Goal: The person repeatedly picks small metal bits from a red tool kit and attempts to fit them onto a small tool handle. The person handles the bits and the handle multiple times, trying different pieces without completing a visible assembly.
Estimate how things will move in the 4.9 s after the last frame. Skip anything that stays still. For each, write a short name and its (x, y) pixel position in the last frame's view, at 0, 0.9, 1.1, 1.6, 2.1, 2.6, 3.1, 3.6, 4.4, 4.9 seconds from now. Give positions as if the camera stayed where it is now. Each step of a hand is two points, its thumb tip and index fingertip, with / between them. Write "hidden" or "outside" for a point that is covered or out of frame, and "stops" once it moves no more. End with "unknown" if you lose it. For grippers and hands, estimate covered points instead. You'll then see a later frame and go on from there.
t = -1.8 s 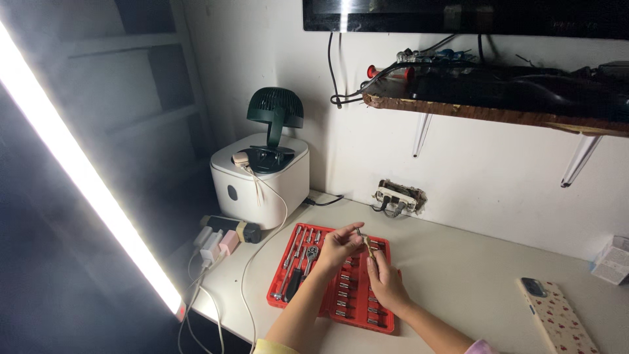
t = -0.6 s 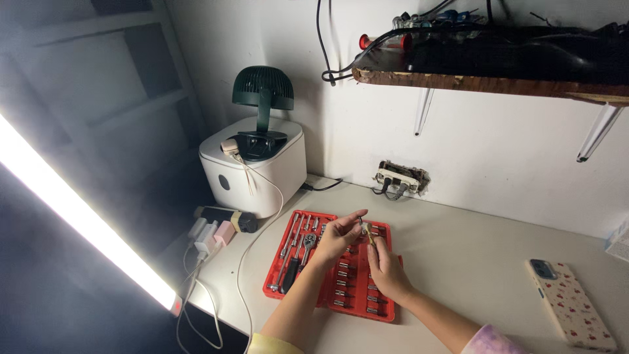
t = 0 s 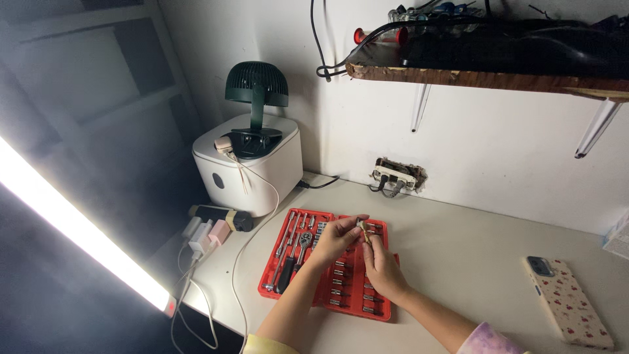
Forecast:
small metal socket bit: (358, 223) (352, 217) (354, 218) (356, 222) (359, 226) (354, 223) (346, 219) (351, 223) (344, 252) hidden
left hand: (358, 230)/(366, 218) (348, 223)/(358, 214) (352, 224)/(363, 215) (357, 226)/(367, 223) (363, 232)/(372, 231) (353, 224)/(361, 213) (337, 215)/(343, 217) (346, 216)/(360, 222) (351, 249)/(353, 245) (350, 255)/(352, 251)

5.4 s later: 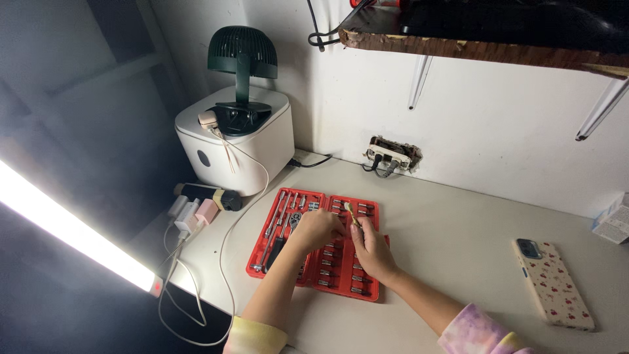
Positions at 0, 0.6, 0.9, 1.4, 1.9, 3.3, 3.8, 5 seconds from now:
left hand: (339, 236)/(343, 234) (339, 238)/(342, 233) (336, 237)/(339, 233) (332, 236)/(338, 232) (332, 239)/(337, 231) (331, 241)/(333, 233) (329, 239)/(333, 233) (328, 236)/(327, 230)
right hand: (353, 227)/(353, 228) (352, 228)/(353, 229) (351, 229)/(353, 230) (350, 229)/(352, 229) (349, 232)/(350, 232) (338, 244)/(350, 230) stops

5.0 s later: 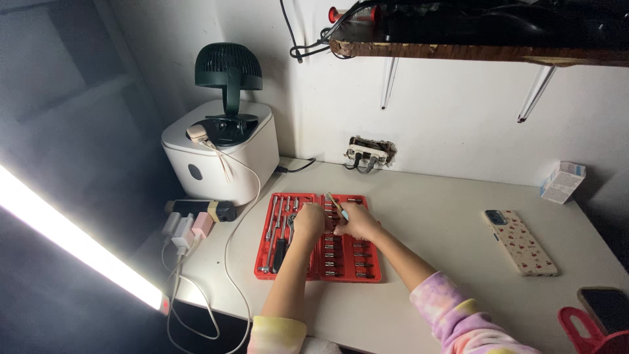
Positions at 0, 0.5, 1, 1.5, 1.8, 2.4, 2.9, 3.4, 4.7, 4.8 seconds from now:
small yellow and blue toothbrush: (340, 208) (341, 212) (343, 214) (342, 214) (342, 214) (344, 215) (342, 216) (347, 217) (351, 211) (358, 204)
small metal socket bit: (328, 238) (328, 238) (328, 238) (328, 238) (328, 238) (328, 238) (328, 238) (328, 238) (335, 228) (336, 228)
left hand: (324, 228)/(323, 223) (326, 227)/(331, 225) (321, 202)/(321, 210) (316, 209)/(324, 209) (319, 211)/(321, 213) (338, 221)/(317, 172) (323, 208)/(325, 205) (336, 222)/(334, 217) (337, 243)/(338, 230) (337, 243)/(338, 230)
right hand: (336, 234)/(342, 219) (340, 238)/(346, 224) (341, 240)/(346, 225) (339, 242)/(344, 225) (340, 242)/(343, 225) (339, 242)/(340, 223) (341, 243)/(343, 229) (341, 242)/(347, 227) (341, 235)/(347, 220) (344, 225)/(354, 212)

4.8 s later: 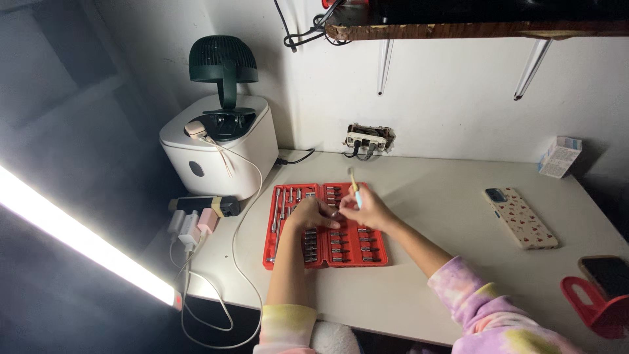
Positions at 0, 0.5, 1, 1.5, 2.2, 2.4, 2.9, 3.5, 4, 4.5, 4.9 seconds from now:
small yellow and blue toothbrush: (356, 189) (362, 185) (352, 199) (352, 199) (352, 201) (352, 201) (352, 201) (353, 200) (351, 199) (353, 200) (356, 196)
small metal socket bit: (335, 213) (341, 205) (334, 187) (342, 197) (344, 197) (342, 196) (341, 190) (342, 190) (340, 188) (342, 190) (319, 179)
left hand: (337, 229)/(337, 216) (340, 212)/(341, 206) (332, 189)/(338, 187) (340, 197)/(345, 198) (342, 197)/(346, 196) (339, 193)/(343, 192) (340, 192)/(344, 190) (341, 191)/(345, 191) (338, 189)/(341, 188) (342, 191)/(346, 193) (315, 177)/(322, 176)
right hand: (343, 211)/(352, 197) (346, 204)/(357, 193) (352, 207)/(350, 206) (352, 205)/(347, 205) (352, 206)/(348, 211) (351, 207)/(350, 214) (352, 206)/(353, 217) (353, 206)/(353, 214) (352, 207)/(349, 208) (352, 207)/(351, 211) (354, 206)/(354, 205)

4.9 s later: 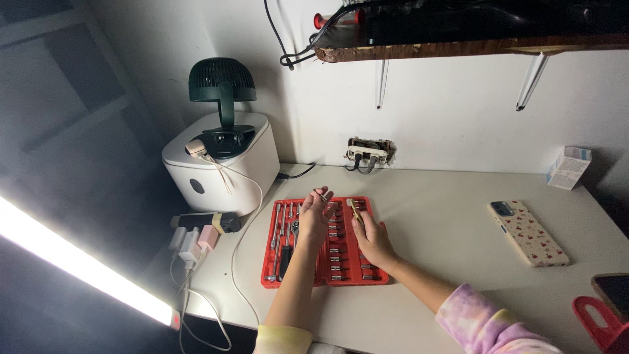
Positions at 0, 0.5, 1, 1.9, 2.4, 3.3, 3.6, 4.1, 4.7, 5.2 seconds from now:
small metal socket bit: (319, 195) (323, 194) (333, 197) (339, 202) (322, 193) (328, 195) (341, 203) (344, 208) (345, 208) (340, 202)
left hand: (315, 194)/(321, 192) (317, 193)/(324, 189) (329, 196)/(337, 197) (339, 201)/(345, 200) (316, 192)/(323, 189) (322, 194)/(329, 191) (339, 203)/(347, 203) (341, 207)/(347, 207) (343, 208)/(349, 209) (338, 203)/(344, 199)

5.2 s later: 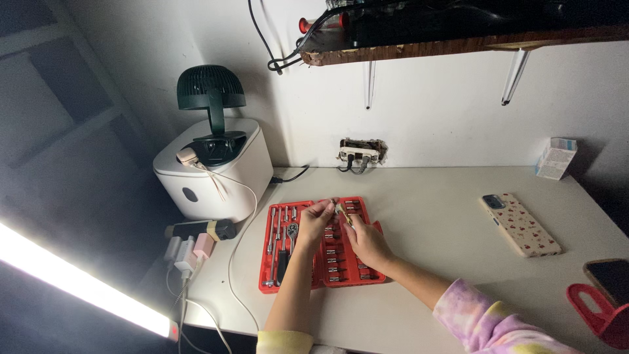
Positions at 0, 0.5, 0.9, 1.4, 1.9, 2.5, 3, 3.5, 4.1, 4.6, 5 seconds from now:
small metal socket bit: (333, 204) (340, 209) (344, 212) (333, 203) (324, 197) (310, 194) (342, 209) (334, 202) (333, 200) (315, 193) (311, 194)
left hand: (332, 205)/(338, 201) (337, 209)/(344, 207) (345, 218)/(349, 213) (332, 205)/(340, 202) (321, 198)/(328, 194) (307, 194)/(313, 187) (341, 214)/(347, 210) (336, 205)/(342, 203) (333, 204)/(340, 198) (313, 194)/(319, 186) (307, 195)/(314, 186)

